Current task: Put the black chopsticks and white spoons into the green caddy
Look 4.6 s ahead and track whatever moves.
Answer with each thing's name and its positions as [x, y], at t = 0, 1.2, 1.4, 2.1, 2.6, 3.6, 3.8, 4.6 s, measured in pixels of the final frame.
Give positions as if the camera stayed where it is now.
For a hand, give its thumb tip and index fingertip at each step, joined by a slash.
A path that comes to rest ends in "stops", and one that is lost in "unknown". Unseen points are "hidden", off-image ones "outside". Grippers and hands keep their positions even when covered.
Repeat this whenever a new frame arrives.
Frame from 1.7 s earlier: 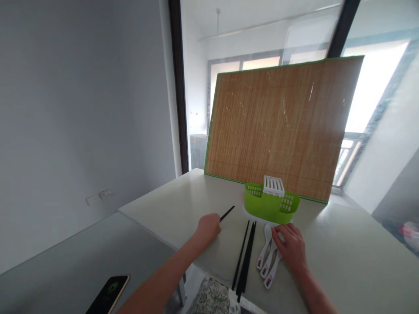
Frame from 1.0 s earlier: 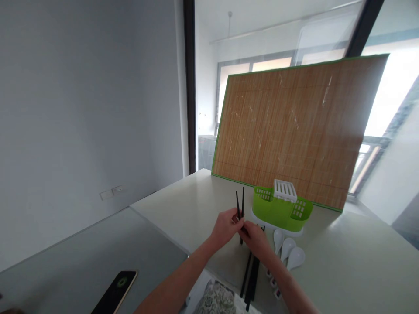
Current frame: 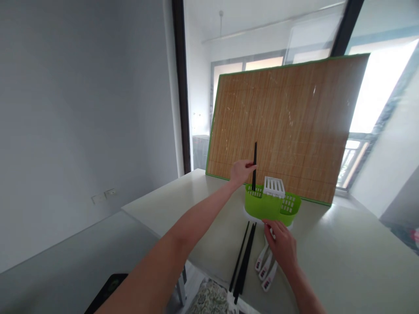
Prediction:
pair of black chopsticks: [255, 168] [261, 185] stops
pair of black chopsticks: [240, 256] [240, 256] [239, 256] [225, 219] [240, 221] [254, 171] [258, 181] [258, 185]
left hand: [257, 166]/[254, 165] [246, 254]/[243, 239] [241, 251]/[241, 240] [216, 226]/[219, 227] [241, 224]/[244, 219] [257, 173]/[254, 171] [258, 183]/[256, 182] [257, 184]/[257, 181]
right hand: [267, 227]/[263, 222] [269, 234]/[263, 227] [268, 235]/[264, 228] [266, 235]/[262, 229] [251, 244]/[251, 233] [255, 238]/[253, 237] stops

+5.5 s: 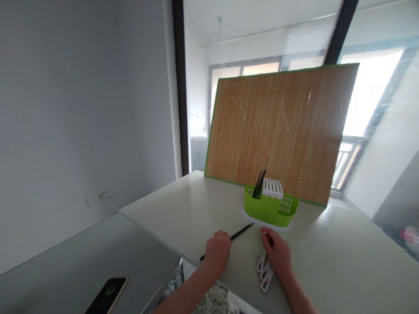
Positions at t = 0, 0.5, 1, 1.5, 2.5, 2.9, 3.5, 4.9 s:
pair of black chopsticks: [230, 239] [242, 219] [252, 225] [254, 216] [257, 184] [256, 185] hidden hidden
white spoon: [263, 258] [263, 258] [263, 258] [263, 258] [263, 258] [263, 258] [267, 247] [251, 186]
left hand: [222, 242]/[225, 241] [240, 231]/[242, 223] [251, 237]/[254, 231] [254, 232]/[256, 232] [254, 190]/[252, 188] [255, 187]/[253, 186] [268, 234]/[265, 231] [249, 181]/[246, 178]
right hand: [264, 234]/[261, 230] [252, 244]/[251, 236] [250, 248]/[249, 251] [248, 249]/[250, 253] [264, 233]/[262, 230] [275, 230]/[272, 226] [280, 228]/[278, 226] [278, 229]/[276, 227]

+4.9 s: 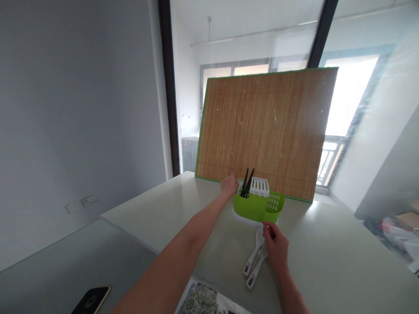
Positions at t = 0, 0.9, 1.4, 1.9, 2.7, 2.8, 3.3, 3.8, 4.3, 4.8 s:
white spoon: [255, 250] [250, 247] [236, 175] [240, 186] [241, 187] [241, 187] [241, 187] hidden hidden hidden
white spoon: [261, 261] [261, 261] [261, 261] [261, 261] [261, 261] [262, 259] [247, 227] [240, 178] [243, 185] [241, 187]
left hand: [238, 181]/[236, 178] [254, 228]/[253, 228] [235, 164]/[233, 165] [238, 180]/[236, 180] [268, 241]/[262, 234] [272, 243]/[266, 239] [246, 208]/[245, 211] [238, 167]/[236, 168] [241, 180]/[238, 181] [239, 184]/[236, 181]
right hand: [266, 227]/[264, 226] [270, 227]/[270, 223] [268, 227]/[267, 224] [267, 227]/[266, 224] [281, 227]/[280, 222] [282, 227]/[281, 223] [280, 227]/[278, 223] [278, 227]/[277, 223] stops

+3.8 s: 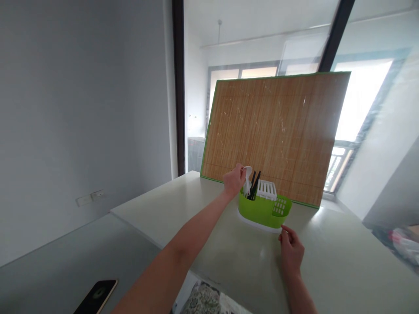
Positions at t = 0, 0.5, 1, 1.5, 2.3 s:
white spoon: [247, 181] [249, 188] stops
left hand: [246, 170]/[243, 171] [247, 183]/[244, 183] [245, 187]/[242, 183] [236, 227]/[234, 233] [238, 234]/[237, 237]
right hand: [284, 231]/[282, 228] [282, 231]/[280, 228] [282, 231]/[279, 228] [273, 231]/[271, 229] [272, 227]/[274, 220]

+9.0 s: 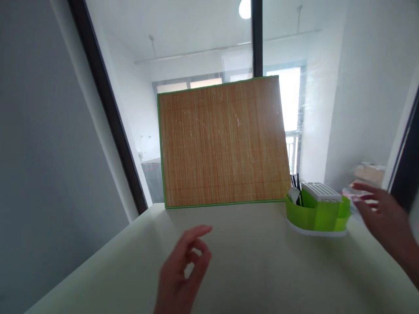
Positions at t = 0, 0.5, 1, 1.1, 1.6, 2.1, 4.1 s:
white spoon: [294, 197] [294, 197] [294, 197] [294, 197] [294, 197] [227, 209] hidden
green utensil caddy: [318, 212] [312, 215] [268, 222] [259, 223] [250, 230] stops
left hand: [202, 255]/[201, 232] [219, 283]/[223, 273] [220, 288]/[226, 276] [219, 288]/[226, 276] [210, 264]/[214, 256] [233, 207]/[223, 200] [143, 267]/[140, 259]

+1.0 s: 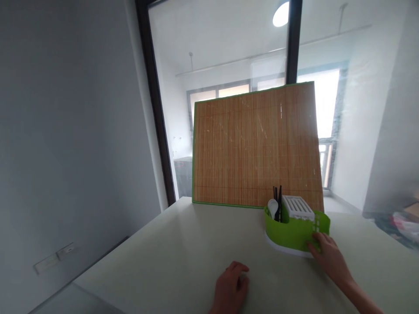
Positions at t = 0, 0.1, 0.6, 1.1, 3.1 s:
white spoon: [273, 209] [273, 209] [273, 209] [253, 212] hidden
green utensil caddy: [296, 229] [287, 228] [276, 233] stops
left hand: [243, 281]/[249, 273] [243, 281]/[249, 272] [235, 257]/[239, 250] [258, 209]/[249, 202] [178, 246]/[175, 240]
right hand: [309, 242]/[311, 239] [300, 242]/[302, 239] [289, 249]/[290, 241] [300, 255]/[301, 243] [299, 256]/[298, 249]

